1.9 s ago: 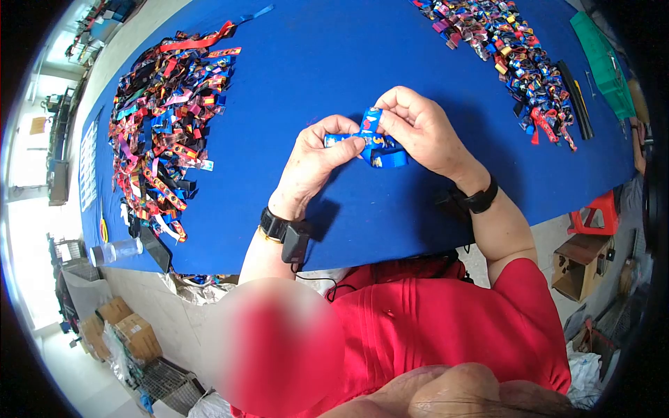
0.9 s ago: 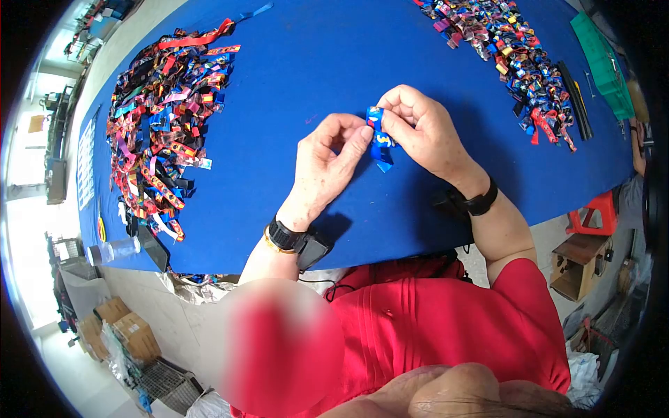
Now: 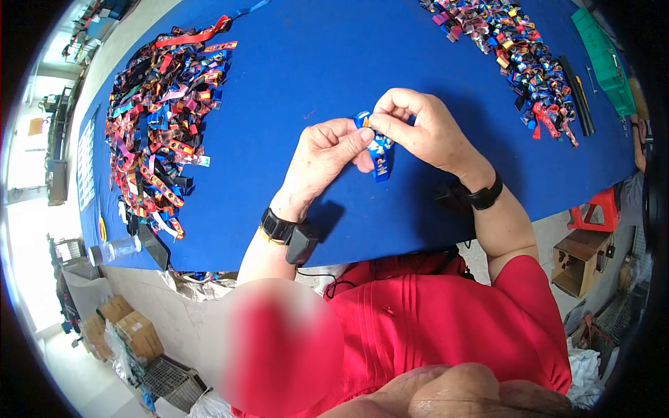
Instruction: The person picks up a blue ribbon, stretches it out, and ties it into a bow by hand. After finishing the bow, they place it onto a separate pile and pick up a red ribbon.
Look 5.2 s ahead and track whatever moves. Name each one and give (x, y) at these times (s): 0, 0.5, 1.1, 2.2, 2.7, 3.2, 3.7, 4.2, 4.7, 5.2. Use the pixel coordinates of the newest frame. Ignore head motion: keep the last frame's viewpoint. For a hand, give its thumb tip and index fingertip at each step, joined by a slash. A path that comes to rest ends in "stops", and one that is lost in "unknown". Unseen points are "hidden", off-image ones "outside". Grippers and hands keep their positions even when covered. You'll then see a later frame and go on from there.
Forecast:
blue printed ribbon: (376, 141) (370, 129) (362, 120) (357, 112) (355, 112) (356, 108) (356, 114) (351, 112) stops
left hand: (369, 134)/(373, 143) (361, 126)/(362, 133) (348, 116)/(355, 118) (341, 113)/(351, 116) (334, 111)/(349, 110) (327, 105)/(346, 106) (332, 105)/(350, 106) (324, 103)/(345, 101) (317, 109)/(339, 106) (323, 109)/(343, 108)
right hand: (374, 121)/(380, 124) (381, 98)/(380, 100) (372, 116)/(370, 108) (383, 100)/(376, 92) (385, 97)/(367, 82) (385, 95)/(370, 87) (384, 99)/(370, 76) (378, 104)/(365, 92) (379, 103)/(366, 77) (378, 112)/(363, 87)

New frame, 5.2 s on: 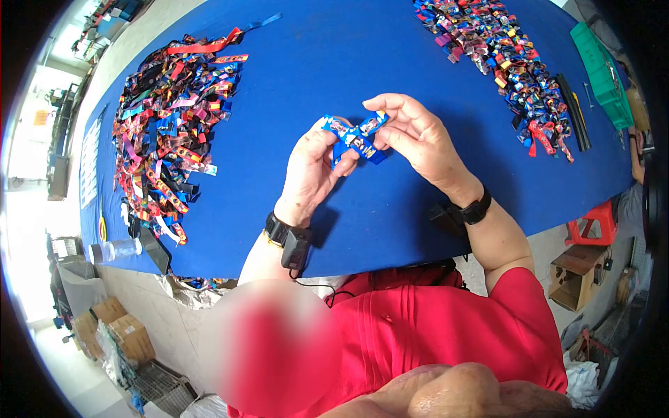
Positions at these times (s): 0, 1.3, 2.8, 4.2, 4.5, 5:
blue printed ribbon: (354, 134) (364, 140) (359, 150) (366, 146) (362, 142) (359, 144)
left hand: (330, 126)/(349, 126) (342, 125)/(352, 127) (332, 124)/(359, 141) (331, 135)/(359, 140) (318, 122)/(359, 145) (329, 120)/(357, 151)
right hand: (382, 131)/(368, 107) (385, 123)/(376, 125) (376, 140)/(367, 130) (384, 129)/(360, 134) stops

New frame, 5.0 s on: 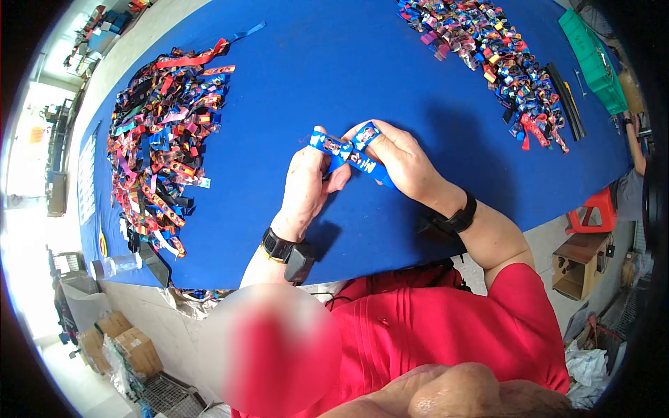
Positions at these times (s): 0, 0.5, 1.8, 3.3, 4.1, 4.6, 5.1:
blue printed ribbon: (346, 150) (354, 145) (347, 137) (354, 151) (358, 150) (372, 121) (373, 119)
left hand: (314, 129)/(345, 158) (338, 145)/(351, 140) (342, 144)/(345, 136) (356, 154)/(353, 147) (356, 154)/(354, 145) (347, 152)/(350, 148) (335, 152)/(345, 136)
right hand: (368, 131)/(351, 141) (371, 129)/(360, 140) (364, 132)/(359, 133) (363, 143)/(363, 144) (368, 142)/(369, 141) (388, 108)/(398, 98) (383, 146)/(396, 135)

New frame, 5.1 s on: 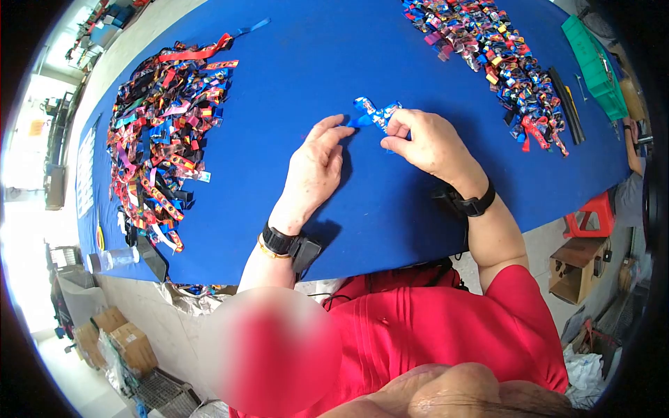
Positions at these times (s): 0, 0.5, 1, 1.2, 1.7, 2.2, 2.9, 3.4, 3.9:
blue printed ribbon: (376, 116) (366, 118) (362, 124) stops
left hand: (337, 148)/(348, 132) (338, 150)/(340, 128) (334, 145)/(331, 133) (329, 143)/(328, 131) (333, 149)/(336, 142) (341, 154)/(361, 130) (346, 157)/(361, 130) stops
right hand: (386, 143)/(398, 132) (396, 142)/(393, 129) (386, 165)/(389, 148) (383, 163)/(390, 151) (382, 160)/(388, 158) (388, 135)/(384, 125) stops

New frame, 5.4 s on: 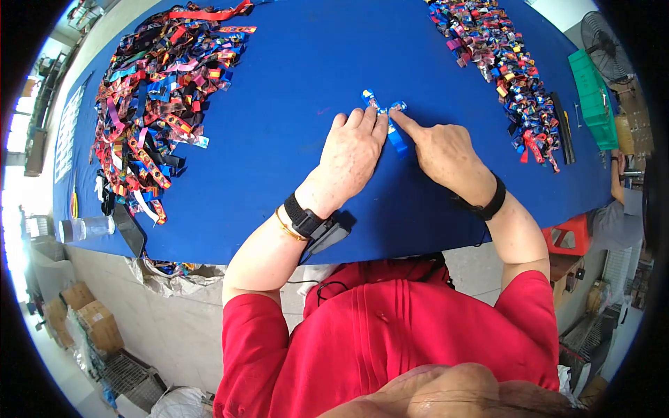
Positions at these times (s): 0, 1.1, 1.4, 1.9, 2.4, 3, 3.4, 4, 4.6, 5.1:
blue printed ribbon: (384, 112) (386, 112) (384, 111) (382, 113) (387, 115) (387, 115) (391, 113) (403, 114) (407, 130) (459, 107)
left hand: (369, 142)/(382, 115) (366, 144)/(383, 114) (366, 144)/(384, 113) (345, 139)/(354, 134) (354, 119)/(371, 111) (361, 110)/(364, 98) (379, 114)/(362, 95) (395, 122)/(387, 115) (397, 133)/(391, 123) (391, 117)/(387, 109)
right hand: (424, 139)/(403, 113) (418, 145)/(404, 110) (417, 143)/(398, 113) (416, 143)/(395, 109) (411, 142)/(397, 111) (413, 108)/(421, 115) (414, 106)/(416, 107) (425, 105)/(427, 100) (422, 135)/(426, 127) (481, 109)/(481, 107)

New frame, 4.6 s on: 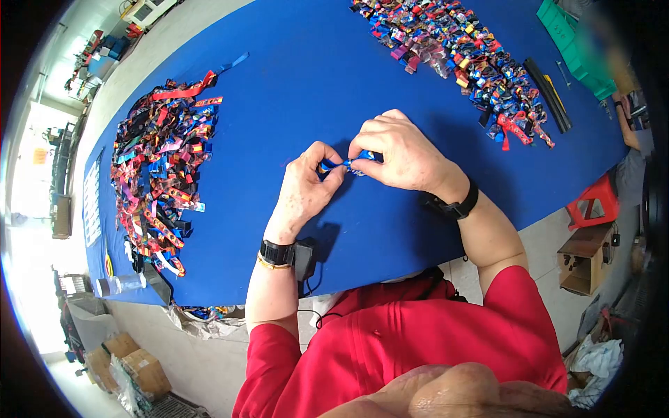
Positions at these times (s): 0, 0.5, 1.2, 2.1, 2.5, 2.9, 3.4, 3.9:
blue printed ribbon: (347, 165) (393, 125) (427, 67) (428, 61) stops
left hand: (341, 169)/(334, 162) (333, 156)/(328, 150) (333, 157)/(329, 152) (336, 162)/(333, 153) stops
right hand: (360, 166)/(362, 157) (416, 119)/(418, 115) (439, 59)/(441, 55) (435, 54)/(437, 53) (433, 52)/(436, 50) (432, 49)/(433, 48) (429, 48)/(431, 46) (437, 48)/(436, 40)

